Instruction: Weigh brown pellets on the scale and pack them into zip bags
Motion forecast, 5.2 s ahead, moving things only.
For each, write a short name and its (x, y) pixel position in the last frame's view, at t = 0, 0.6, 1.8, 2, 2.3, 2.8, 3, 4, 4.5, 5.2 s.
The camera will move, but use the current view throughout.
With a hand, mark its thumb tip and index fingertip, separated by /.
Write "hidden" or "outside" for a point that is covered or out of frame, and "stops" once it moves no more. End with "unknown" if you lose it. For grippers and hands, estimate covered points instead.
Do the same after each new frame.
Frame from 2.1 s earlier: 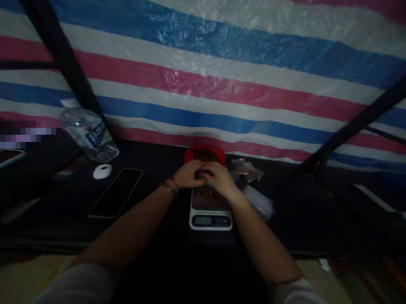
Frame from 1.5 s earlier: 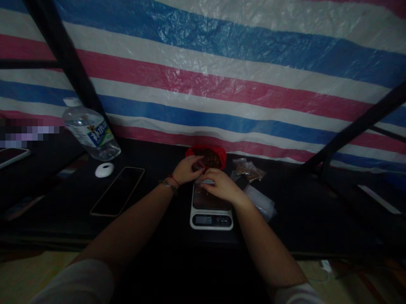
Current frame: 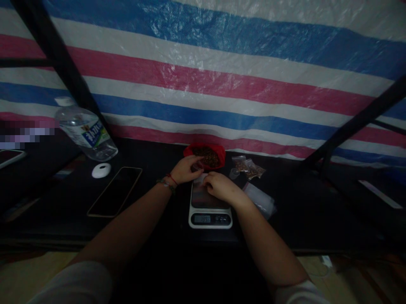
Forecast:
small clear zip bag of pellets: (200, 176) (205, 177) (206, 177) (204, 177) (206, 176) (205, 173) (204, 172) (205, 174) (212, 170) (211, 171)
left hand: (202, 171)/(205, 159) (207, 179)/(212, 165) (207, 178)/(211, 164) (208, 180)/(213, 168) (209, 178)/(212, 161) (189, 179)/(192, 176) (158, 260)/(164, 262) unknown
right hand: (209, 186)/(203, 187) (209, 173)/(204, 172) (212, 175)/(206, 175) (207, 175)/(203, 169) (206, 174)/(204, 171) (214, 168)/(208, 168) (214, 168)/(209, 168) (214, 169)/(209, 169) (217, 170)/(209, 167) (216, 166)/(218, 156)

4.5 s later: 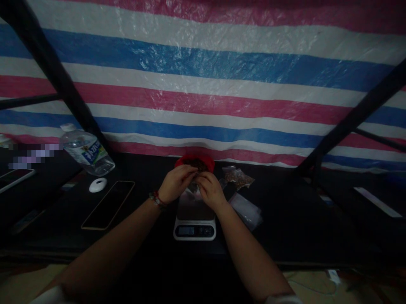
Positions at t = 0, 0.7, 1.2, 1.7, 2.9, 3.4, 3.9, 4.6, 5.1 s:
small clear zip bag of pellets: (194, 184) (196, 185) (198, 187) (197, 187) (195, 190) (193, 188) (194, 181) (215, 165) (232, 174)
left hand: (193, 175)/(198, 170) (191, 180)/(193, 180) (193, 182)/(193, 182) (192, 181)/(192, 183) (193, 183)/(193, 185) (189, 180)/(191, 181) (186, 178)/(188, 179) (182, 172)/(185, 177) (187, 177)/(194, 174)
right hand: (199, 184)/(192, 181) (199, 179)/(201, 170) (200, 178)/(198, 177) (201, 177)/(201, 178) (197, 181)/(191, 184) (196, 182)/(194, 176) (194, 183)/(195, 178) (227, 166)/(226, 164) (231, 180)/(234, 173)

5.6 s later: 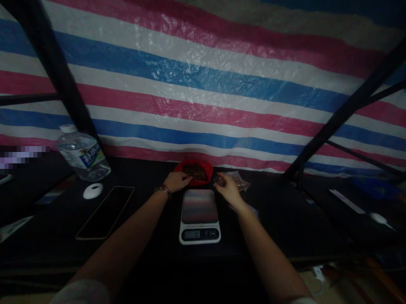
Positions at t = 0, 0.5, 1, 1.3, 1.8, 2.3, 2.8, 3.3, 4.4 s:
small clear measuring cup: (218, 180) (216, 178) (215, 180) (212, 180) (201, 171) (196, 177) (198, 175) stops
left hand: (190, 178)/(189, 180) (203, 179)/(197, 170) (202, 174)/(199, 173) (200, 171)/(196, 172) (196, 169)/(196, 167) (186, 165)/(187, 163) (194, 168)/(196, 162) (182, 167)/(185, 159) (189, 166)/(190, 162)
right hand: (216, 184)/(217, 174) (213, 180)/(215, 172) (211, 182)/(212, 173) (209, 184)/(210, 174) (201, 174)/(200, 169) (197, 181)/(192, 177) (195, 179)/(192, 174) (195, 176)/(195, 168) (196, 177)/(193, 172)

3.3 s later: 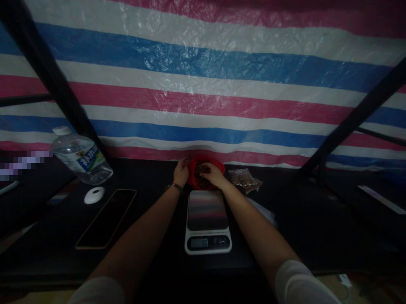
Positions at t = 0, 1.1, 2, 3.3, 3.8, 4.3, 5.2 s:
small clear measuring cup: (203, 171) (203, 172) (203, 169) (204, 172) (203, 168) (209, 174) (216, 194)
left hand: (186, 165)/(189, 158) (193, 165)/(194, 160) (192, 167)/(190, 160) (201, 170)/(205, 165) (193, 164)/(197, 161) (186, 162)/(186, 155) (200, 168)/(203, 165)
right hand: (201, 175)/(200, 167) (202, 176)/(198, 170) (201, 174)/(201, 167) (203, 175)/(201, 170) (201, 173)/(201, 163) (207, 181)/(207, 172) (229, 173)/(225, 176)

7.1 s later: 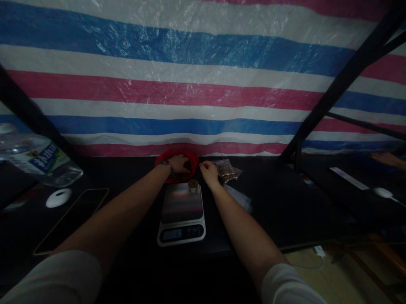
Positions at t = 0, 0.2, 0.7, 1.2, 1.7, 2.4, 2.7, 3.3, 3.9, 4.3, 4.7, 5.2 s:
left hand: (189, 172)/(189, 163) (187, 168)/(188, 164) (181, 170)/(186, 168) (180, 170)/(183, 170) (182, 168)/(183, 168) (180, 172)/(183, 170) (181, 173)/(184, 169) (180, 168)/(184, 167) (179, 201)/(183, 204) (181, 201)/(185, 205) (175, 177)/(181, 178) (178, 171)/(175, 168)

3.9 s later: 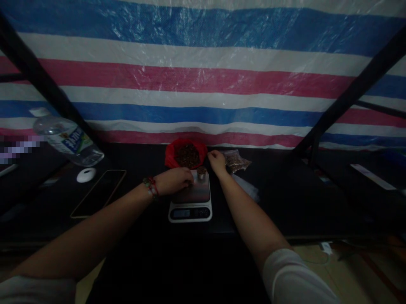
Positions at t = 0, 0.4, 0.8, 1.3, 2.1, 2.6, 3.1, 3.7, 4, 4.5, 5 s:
left hand: (188, 184)/(191, 188) (189, 184)/(193, 188) (185, 163)/(190, 164) (187, 158)/(184, 156) (180, 159)/(183, 160) (188, 159)/(191, 160) (192, 182)/(196, 181) (182, 172)/(192, 174) (178, 166)/(185, 167) (177, 167)/(185, 165) (180, 173)/(186, 172)
right hand: (209, 153)/(207, 156) (209, 153)/(207, 156) (209, 153)/(207, 156) (209, 153)/(208, 156) (209, 153)/(208, 157) (209, 154)/(208, 157) (209, 153)/(208, 157) (209, 153)/(208, 157) (209, 153)/(209, 157) (219, 155)/(217, 156) (233, 195)/(231, 189)

